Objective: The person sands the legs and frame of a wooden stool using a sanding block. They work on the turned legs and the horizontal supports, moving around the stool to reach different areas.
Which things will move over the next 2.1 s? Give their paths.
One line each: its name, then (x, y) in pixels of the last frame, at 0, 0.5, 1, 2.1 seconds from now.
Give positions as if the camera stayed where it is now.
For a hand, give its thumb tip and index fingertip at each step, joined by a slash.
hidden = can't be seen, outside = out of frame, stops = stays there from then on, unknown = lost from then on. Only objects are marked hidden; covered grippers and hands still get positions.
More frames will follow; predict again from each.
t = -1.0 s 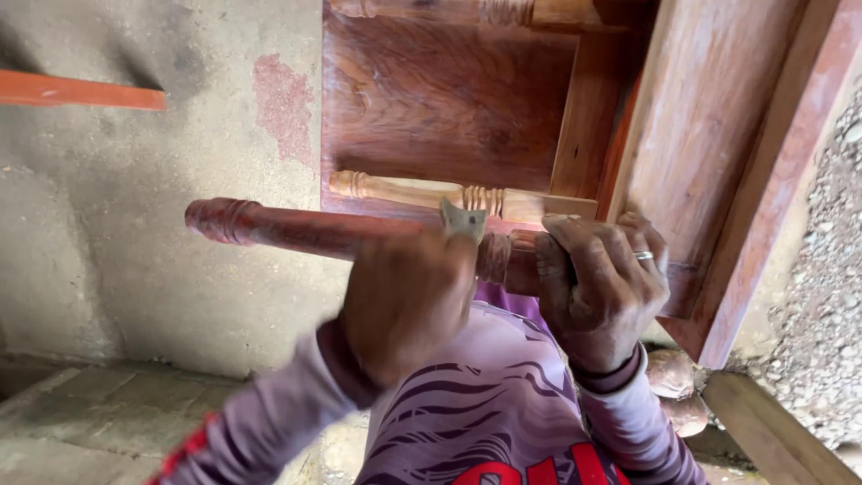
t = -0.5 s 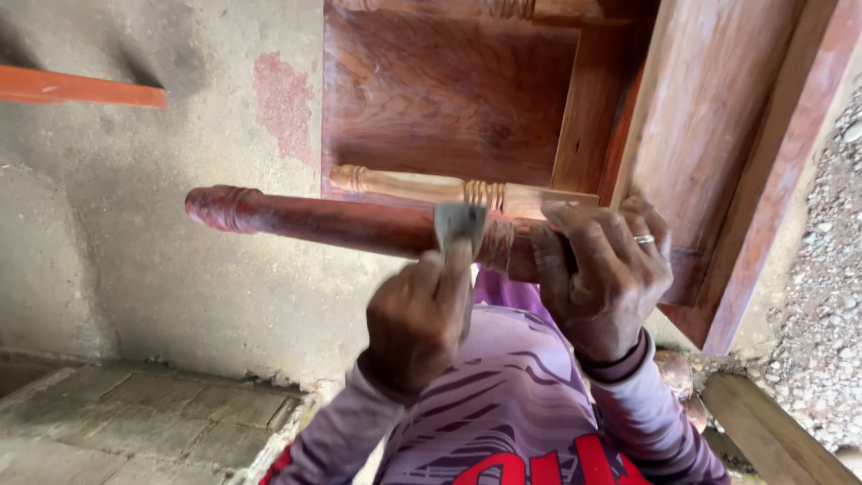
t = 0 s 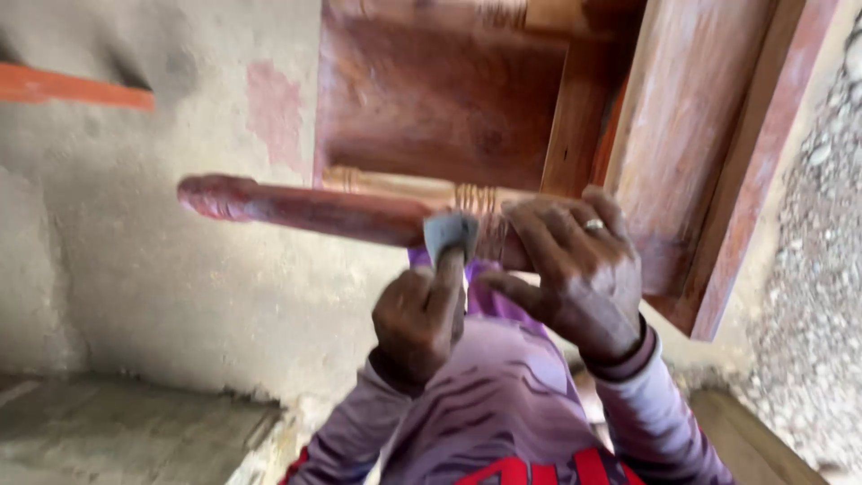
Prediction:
small gray folded sandpaper: (450, 234) (447, 273) (449, 262) (445, 259)
left hand: (456, 280)/(453, 246) (460, 296)/(456, 274) (461, 292)/(455, 266) (457, 298)/(453, 267)
right hand: (480, 272)/(512, 210) (477, 292)/(509, 232) (484, 286)/(504, 231) (484, 279)/(503, 228)

